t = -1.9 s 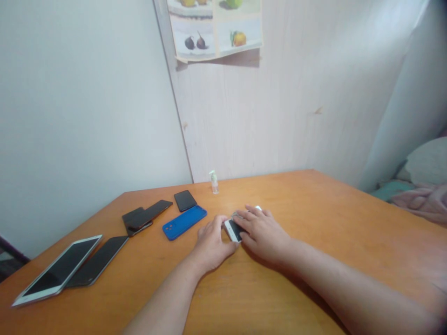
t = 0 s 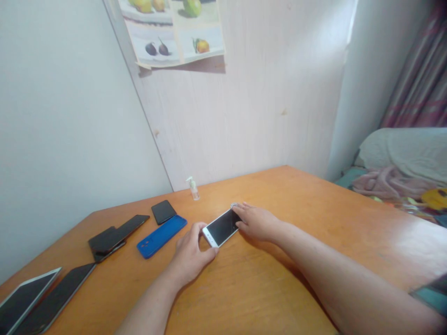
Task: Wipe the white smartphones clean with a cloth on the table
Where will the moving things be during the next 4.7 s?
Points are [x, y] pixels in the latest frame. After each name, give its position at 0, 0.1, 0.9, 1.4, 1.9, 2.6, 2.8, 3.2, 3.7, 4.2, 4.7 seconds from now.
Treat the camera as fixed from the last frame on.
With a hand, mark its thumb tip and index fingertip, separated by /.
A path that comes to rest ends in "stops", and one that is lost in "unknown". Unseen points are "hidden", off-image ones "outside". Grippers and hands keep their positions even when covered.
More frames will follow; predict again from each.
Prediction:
small grey cloth: [235, 207] [240, 209] [217, 220] [216, 225] [213, 232] [231, 220] [227, 228] [241, 219] [233, 225] [220, 238] [217, 243]
right hand: [239, 224]/[233, 212] [240, 221]/[237, 216] [223, 240]/[214, 224] [224, 245]/[215, 227] [221, 256]/[210, 238] [235, 235]/[230, 228] [233, 241]/[230, 238] [242, 231]/[243, 230] [238, 238]/[237, 236] [230, 253]/[223, 250] [230, 256]/[219, 254]

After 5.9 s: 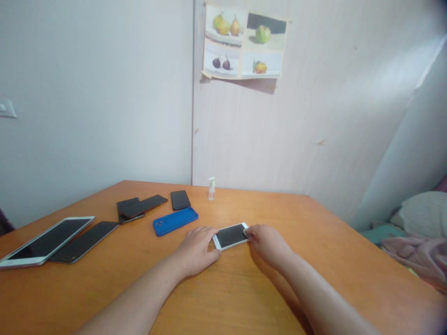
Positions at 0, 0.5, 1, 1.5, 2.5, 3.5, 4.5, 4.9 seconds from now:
small grey cloth: [247, 233] [247, 235] [247, 236] [250, 231] [248, 226] [237, 227] [241, 227] [227, 237]
left hand: [218, 251]/[221, 235] [218, 250]/[222, 237] [217, 252]/[221, 235] [219, 243]/[221, 237] [220, 236]/[219, 243] [221, 238]/[218, 246] [223, 240]/[220, 248] [223, 241]/[222, 246]
right hand: [252, 240]/[248, 242] [253, 237]/[248, 237] [251, 240]/[248, 241] [252, 231]/[251, 233] [248, 219]/[245, 219] [238, 222]/[235, 226] [245, 220]/[242, 225] [230, 229]/[227, 234]

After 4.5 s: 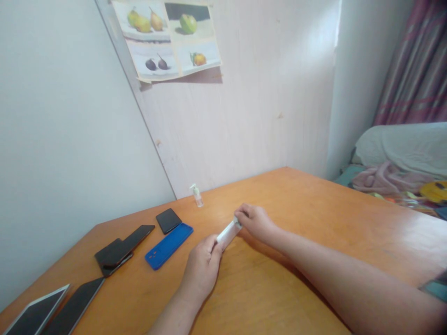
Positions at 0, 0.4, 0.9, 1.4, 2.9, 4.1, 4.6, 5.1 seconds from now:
white smartphone: [228, 234] [228, 233] [230, 234] [232, 232] [232, 230] [228, 232] [227, 231] [219, 227]
small grey cloth: [237, 222] [226, 238] [239, 222] [245, 214] [228, 236] [243, 214] stops
left hand: [224, 244]/[224, 252] [224, 244]/[225, 249] [225, 244]/[225, 252] [225, 244]/[226, 250] [224, 245]/[226, 250] [218, 238]/[218, 249] [213, 235]/[213, 249] [207, 233]/[208, 244]
right hand: [238, 215]/[237, 220] [227, 230]/[226, 236] [239, 215]/[238, 220] [245, 207]/[244, 214] [228, 227]/[229, 233] [241, 206]/[246, 219] [243, 212]/[247, 220] [242, 213]/[246, 221]

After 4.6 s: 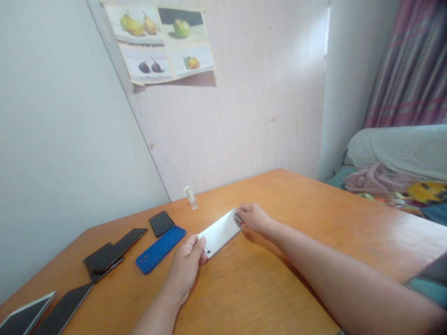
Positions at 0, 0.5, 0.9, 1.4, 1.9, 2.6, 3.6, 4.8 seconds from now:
white smartphone: [219, 234] [211, 229] [210, 230] [213, 227] stops
small grey cloth: [238, 217] [236, 219] [236, 220] [220, 239] [216, 250] [224, 233] [215, 258] [224, 234]
left hand: [205, 238]/[205, 251] [199, 236]/[200, 247] [197, 235]/[195, 241] [201, 238]/[198, 239] [203, 239]/[202, 239] stops
right hand: [236, 214]/[239, 222] [235, 215]/[239, 223] [231, 215]/[237, 222] [216, 227]/[223, 237] [211, 236]/[218, 247] [218, 221]/[227, 232] [208, 242]/[219, 251] [220, 220]/[229, 232]

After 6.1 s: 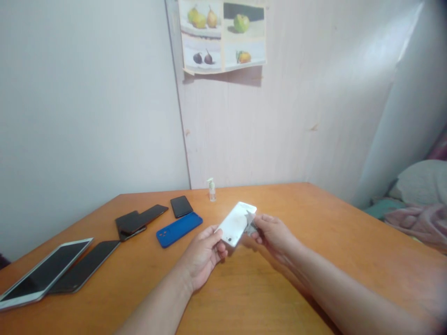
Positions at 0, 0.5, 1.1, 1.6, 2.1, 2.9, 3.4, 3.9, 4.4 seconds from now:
white smartphone: [236, 223] [238, 223] [239, 223] [239, 226] [233, 229] [237, 244] [229, 245] stops
small grey cloth: [251, 225] [257, 214] [253, 212] [265, 205] [262, 210] [249, 232] [244, 243] [247, 235] [235, 243]
left hand: [225, 232]/[226, 231] [227, 232]/[229, 233] [224, 232]/[226, 229] [225, 230]/[229, 231] [223, 232]/[226, 224] [216, 245]/[221, 243] [226, 244]/[224, 236] [239, 268]/[232, 239] [242, 281]/[224, 235]
right hand: [247, 216]/[251, 228] [257, 206]/[260, 217] [258, 207]/[259, 218] [269, 197]/[272, 206] [265, 204]/[267, 207] [250, 229]/[251, 231] [244, 232]/[248, 235] [248, 226]/[251, 228] [240, 245]/[239, 248]

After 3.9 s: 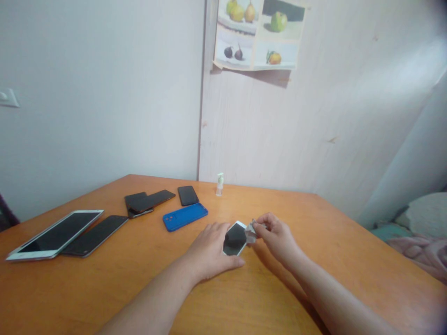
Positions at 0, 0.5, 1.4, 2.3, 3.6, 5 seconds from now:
small grey cloth: [251, 234] [238, 239] [226, 255] [223, 253] [240, 245] [229, 245]
left hand: [241, 263]/[237, 235] [242, 276]/[228, 229] [244, 274]/[227, 228] [239, 274]/[228, 228] [241, 277]/[229, 228] [240, 271]/[232, 233]
right hand: [254, 225]/[256, 227] [244, 241]/[242, 244] [241, 266]/[228, 253] [232, 268]/[222, 267] [246, 248]/[240, 251] [238, 256]/[230, 249]

